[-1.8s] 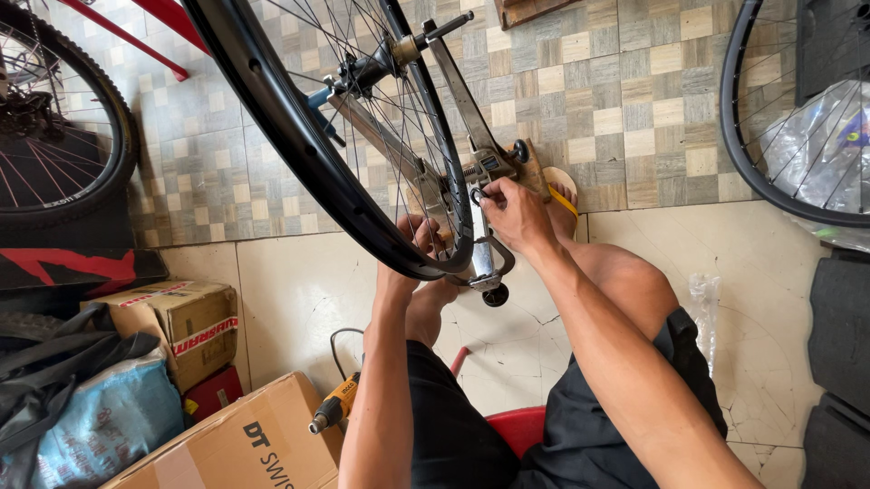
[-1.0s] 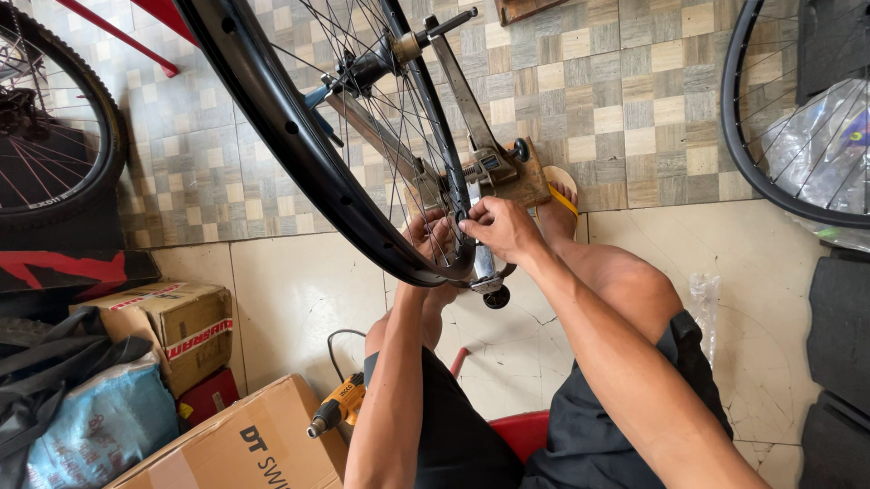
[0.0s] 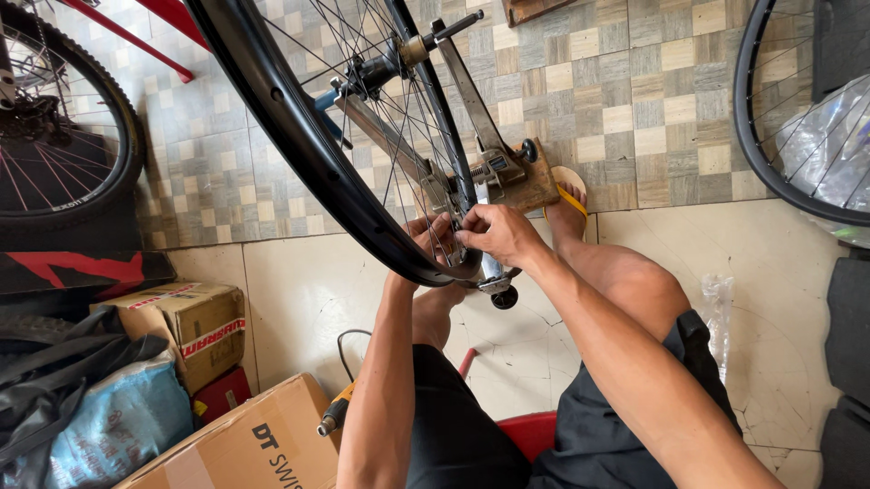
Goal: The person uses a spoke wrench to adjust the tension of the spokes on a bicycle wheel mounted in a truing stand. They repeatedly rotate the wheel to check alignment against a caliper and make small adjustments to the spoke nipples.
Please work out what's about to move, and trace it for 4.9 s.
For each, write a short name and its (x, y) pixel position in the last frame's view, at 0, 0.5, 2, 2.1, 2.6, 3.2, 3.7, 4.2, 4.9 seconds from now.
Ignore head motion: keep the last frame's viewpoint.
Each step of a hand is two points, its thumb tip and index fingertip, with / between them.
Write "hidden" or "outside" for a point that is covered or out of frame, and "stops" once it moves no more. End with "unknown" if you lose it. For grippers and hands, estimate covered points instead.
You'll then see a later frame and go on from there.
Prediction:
small black spoke wrench: (458, 228) (466, 229) (461, 213) (466, 206) (463, 225) (469, 232) (468, 226) (473, 235) (460, 230)
left hand: (445, 213)/(450, 223) (458, 215)/(447, 236) (443, 218)/(449, 210) (448, 217)/(449, 209) (455, 212)/(450, 212) (463, 221)/(444, 240) (460, 227)/(457, 235) (466, 222)/(453, 240) (420, 212)/(433, 222)
right hand: (459, 237)/(467, 231) (454, 249)/(461, 205) (460, 225)/(466, 221) (467, 218)/(474, 215) (462, 236)/(467, 230) (456, 253)/(464, 204) (466, 238)/(458, 203) (468, 246)/(480, 237) (459, 238)/(462, 234)

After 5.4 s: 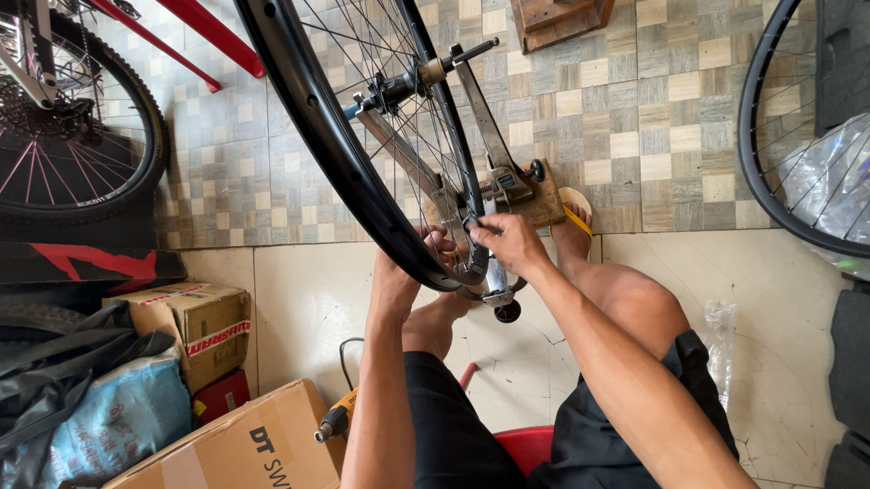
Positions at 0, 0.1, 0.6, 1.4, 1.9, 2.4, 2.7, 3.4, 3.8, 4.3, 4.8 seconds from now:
small black spoke wrench: (473, 224) (479, 213) (483, 201) (476, 224) (469, 234) (472, 235) (475, 243) (464, 238) (471, 228) stops
left hand: (435, 233)/(441, 229) (438, 233)/(443, 232) (437, 224)/(448, 230) (461, 231)/(455, 217) (437, 219)/(458, 219) (463, 228)/(460, 238) (469, 225)/(459, 239) (438, 228)/(447, 235) (450, 234)/(449, 233) (454, 231)/(451, 227) (464, 225)/(451, 241)
right hand: (473, 234)/(472, 231) (478, 221)/(479, 215) (481, 210)/(484, 204) (474, 234)/(487, 232) (460, 242)/(476, 237) (465, 242)/(472, 238) (466, 254)/(480, 234) (464, 242)/(465, 249) (467, 231)/(467, 224) (470, 237)/(460, 226) (467, 250)/(466, 215)

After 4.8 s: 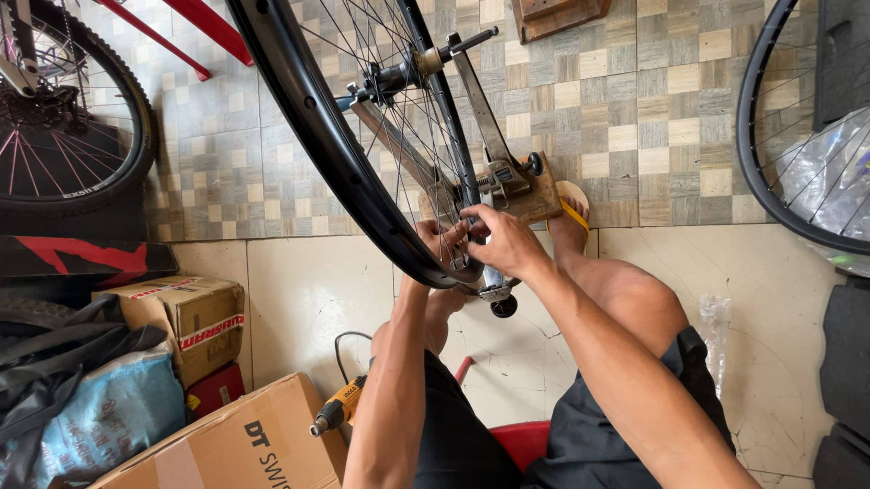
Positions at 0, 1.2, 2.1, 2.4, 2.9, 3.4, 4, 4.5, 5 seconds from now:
black spoked bicycle wheel: (394, 79) (392, 79) (394, 76) (395, 76) (391, 68) (383, 111) (392, 136) (394, 106) (391, 124)
small black spoke wrench: (474, 230) (459, 233) (488, 194) (489, 194) (498, 213) (530, 260) (528, 266) (525, 261) (525, 259)
left hand: (463, 221)/(450, 237) (441, 211)/(442, 230) (451, 217)/(457, 203) (454, 214)/(462, 203) (441, 205)/(446, 206) (356, 217)/(386, 198) (433, 228)/(400, 218) (466, 259)/(432, 251) (438, 227)/(398, 219)
right hand: (467, 247)/(466, 212) (460, 245)/(458, 209) (482, 204)/(490, 204) (484, 204)/(492, 204) (496, 221)/(507, 217) (528, 272)/(537, 261) (527, 276)/(535, 267) (523, 270)/(531, 263) (522, 269)/(530, 261)

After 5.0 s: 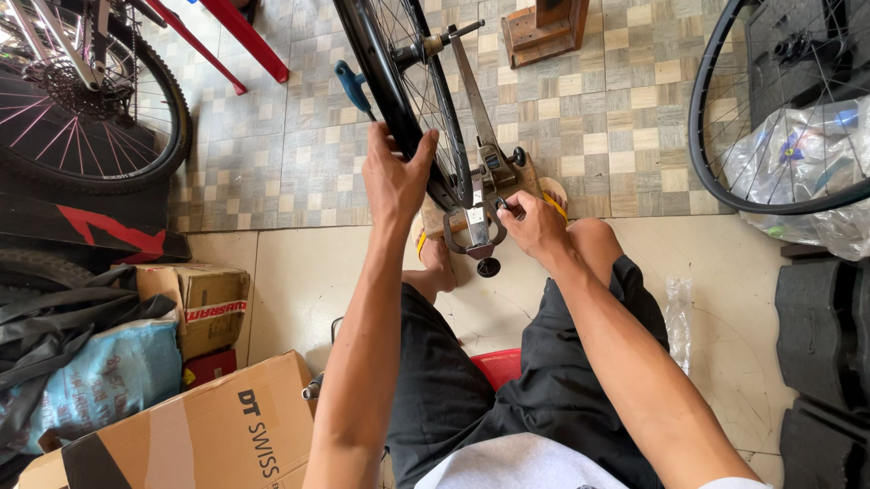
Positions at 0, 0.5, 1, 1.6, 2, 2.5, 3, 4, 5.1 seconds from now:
left hand: (433, 134)/(405, 136) (437, 136)/(402, 131) (455, 170)/(424, 157) (451, 172)/(423, 167) (437, 148)/(410, 147) (434, 136)/(400, 132) (448, 165)/(420, 160) (442, 153)/(411, 144) (441, 156)/(415, 154)

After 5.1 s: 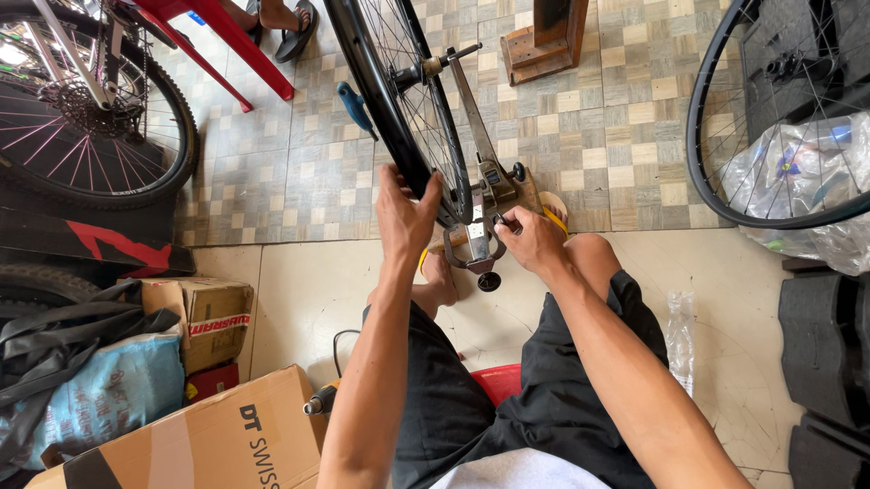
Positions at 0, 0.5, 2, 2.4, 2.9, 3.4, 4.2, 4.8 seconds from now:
black spoked bicycle wheel: (406, 77) (407, 78) (408, 79) (408, 79) (414, 85) (414, 97) stops
small black spoke wrench: (500, 220) (501, 220) (500, 220) (499, 222) (489, 194) (467, 209) stops
left hand: (439, 175)/(414, 173) (438, 168)/(405, 165) (431, 163)/(403, 156) (433, 166)/(403, 160) (406, 193)/(414, 198) (455, 205)/(456, 209) (465, 203)/(458, 222) (464, 214)/(449, 226)
right hand: (498, 225)/(505, 224) (498, 225)/(506, 225) (497, 226)/(506, 226) (497, 227)/(505, 227) (485, 200)/(490, 200) (466, 214)/(474, 217) (460, 221)/(465, 189) (456, 220)/(463, 185)

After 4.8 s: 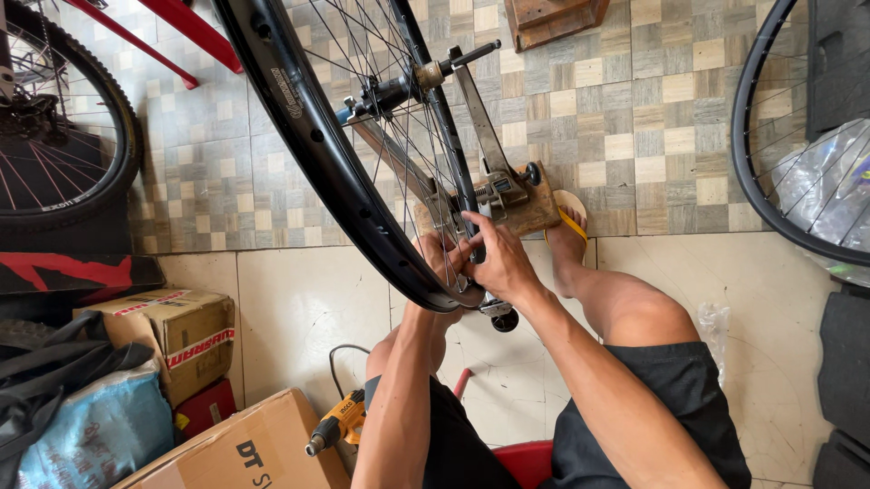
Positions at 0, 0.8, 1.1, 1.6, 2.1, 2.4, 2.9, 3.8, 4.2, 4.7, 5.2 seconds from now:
small black spoke wrench: (477, 250) (475, 230) (473, 240) (472, 245) (470, 250) (478, 250) (475, 235) (469, 253) (468, 249) (473, 239) (476, 245)
left hand: (467, 241)/(449, 252) (461, 225)/(460, 220) (463, 228)/(461, 226) (462, 228)/(460, 225) (461, 242)/(459, 249) (471, 234)/(466, 243) (450, 242)/(452, 241) (457, 249)/(452, 259) (450, 232)/(450, 252) (462, 231)/(462, 230) (467, 236)/(459, 250)
right hand: (459, 260)/(466, 212) (472, 241)/(484, 238) (464, 251)/(485, 247) (461, 257)/(478, 253) (463, 259)/(472, 254) (474, 249)/(470, 243) (475, 243)/(483, 245) (465, 262)/(471, 255) (468, 254)/(467, 250) (473, 246)/(483, 245) (471, 252)/(473, 247)

